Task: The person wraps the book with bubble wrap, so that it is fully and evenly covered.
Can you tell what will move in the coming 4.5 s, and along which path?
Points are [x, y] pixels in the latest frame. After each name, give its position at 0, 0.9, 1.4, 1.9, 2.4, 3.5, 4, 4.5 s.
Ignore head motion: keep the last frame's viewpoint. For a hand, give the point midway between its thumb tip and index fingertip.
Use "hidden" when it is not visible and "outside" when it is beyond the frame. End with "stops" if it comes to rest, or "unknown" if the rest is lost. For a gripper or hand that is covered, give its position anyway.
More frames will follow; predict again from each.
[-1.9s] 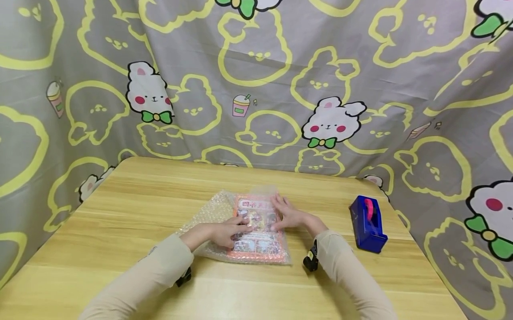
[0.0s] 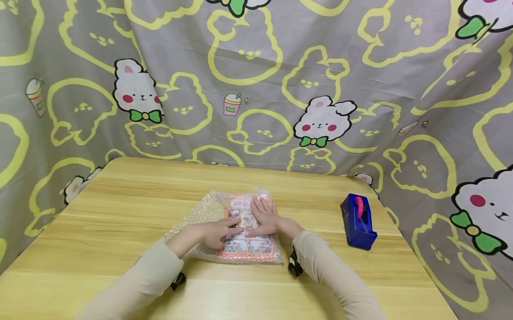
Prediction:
clear bubble wrap sheet: [236, 228] [235, 228] [235, 227] [238, 227] [243, 227] [248, 228] stops
left hand: [233, 239] [199, 239] [194, 223] [194, 208] [218, 211] [246, 231] [245, 231] [247, 234]

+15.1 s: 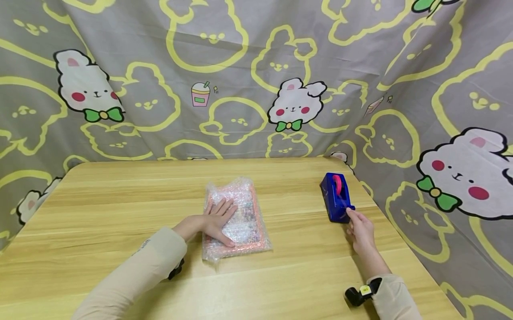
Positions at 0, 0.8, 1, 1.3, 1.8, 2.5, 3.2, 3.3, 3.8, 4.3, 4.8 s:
strip of clear tape: [347, 207] [346, 208] [346, 208] [345, 211] [321, 207] [252, 209] [240, 215] [240, 215] [244, 215] stops
right hand: [350, 212] [348, 212] [347, 212] [346, 217] [324, 206] [261, 206] [251, 210] [251, 211] [252, 211] [250, 211] [244, 222]

